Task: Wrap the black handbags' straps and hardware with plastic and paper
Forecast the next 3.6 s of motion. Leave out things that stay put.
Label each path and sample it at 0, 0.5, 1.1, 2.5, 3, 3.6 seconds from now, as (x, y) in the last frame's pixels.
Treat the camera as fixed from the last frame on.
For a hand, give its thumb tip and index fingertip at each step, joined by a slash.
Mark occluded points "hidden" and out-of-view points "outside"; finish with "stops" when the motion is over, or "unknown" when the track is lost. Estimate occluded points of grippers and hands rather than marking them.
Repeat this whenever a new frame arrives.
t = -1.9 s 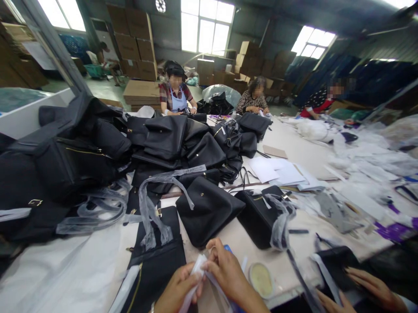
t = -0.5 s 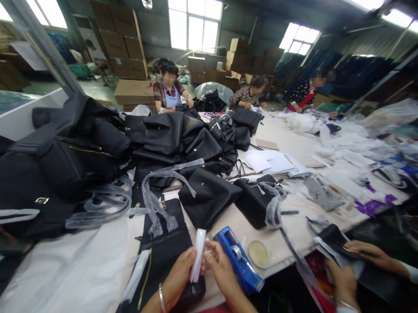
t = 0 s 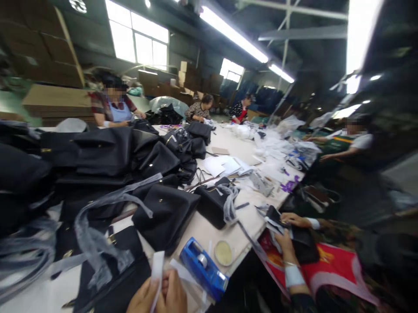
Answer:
folded white paper strip: (157, 274) (163, 270) stops
left hand: (162, 276)/(169, 278) (171, 274)/(171, 276) (173, 274)/(173, 279) (171, 276)/(171, 284) (171, 275)/(171, 284) (171, 271)/(171, 282)
right hand: (213, 251)/(210, 247) (189, 261)/(187, 257) (173, 270)/(172, 270) (232, 281)/(234, 287) (231, 282)/(233, 286) (231, 285)/(232, 289)

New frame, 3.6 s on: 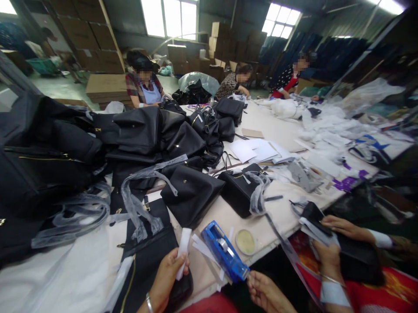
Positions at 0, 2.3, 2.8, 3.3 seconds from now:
folded white paper strip: (183, 250) hidden hidden (174, 246)

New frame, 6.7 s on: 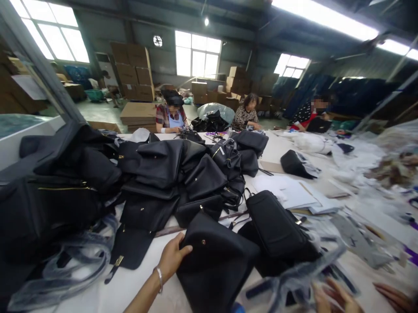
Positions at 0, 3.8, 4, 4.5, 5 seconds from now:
black backpack with gold zipper and buckles: (214, 263) outside outside outside outside
left hand: (191, 246)/(192, 241) outside unknown

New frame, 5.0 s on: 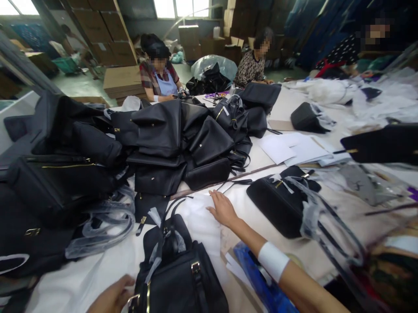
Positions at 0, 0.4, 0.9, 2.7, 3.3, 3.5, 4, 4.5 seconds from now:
black backpack with gold zipper and buckles: (178, 278) (183, 264) (183, 264) (183, 264) (183, 264) (183, 264) (186, 224) (185, 216)
stack of white tissue sheets: (201, 219) (200, 217) (205, 223) (199, 224) (217, 214) (235, 209) (225, 204) (225, 197)
left hand: (139, 273)/(142, 270) (195, 222)/(184, 205) (201, 225)/(199, 210) (195, 212)/(188, 210) (202, 213)/(204, 213) (204, 203)/(203, 194) (212, 194)/(214, 197) (205, 171)/(203, 167)
right hand: (210, 208)/(210, 194) (209, 211)/(207, 207) (204, 217)/(204, 210) (213, 217)/(213, 219) (222, 204)/(231, 194) (237, 199)/(242, 191) (228, 197)/(230, 188) (228, 192)/(231, 185)

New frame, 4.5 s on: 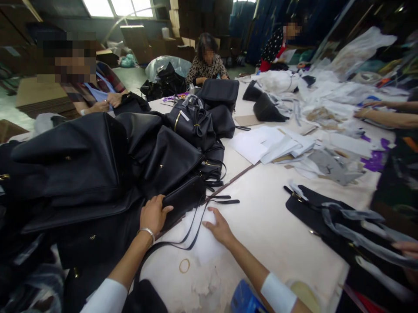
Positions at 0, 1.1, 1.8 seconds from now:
black backpack with gold zipper and buckles: (144, 301) (149, 285) (143, 281)
stack of white tissue sheets: (204, 235) (200, 218) (200, 218)
left hand: (171, 204)/(168, 198) (167, 190)/(164, 195) (165, 196)/(165, 198)
right hand: (206, 223)/(209, 210) (204, 205)/(203, 191) (213, 200)/(213, 199)

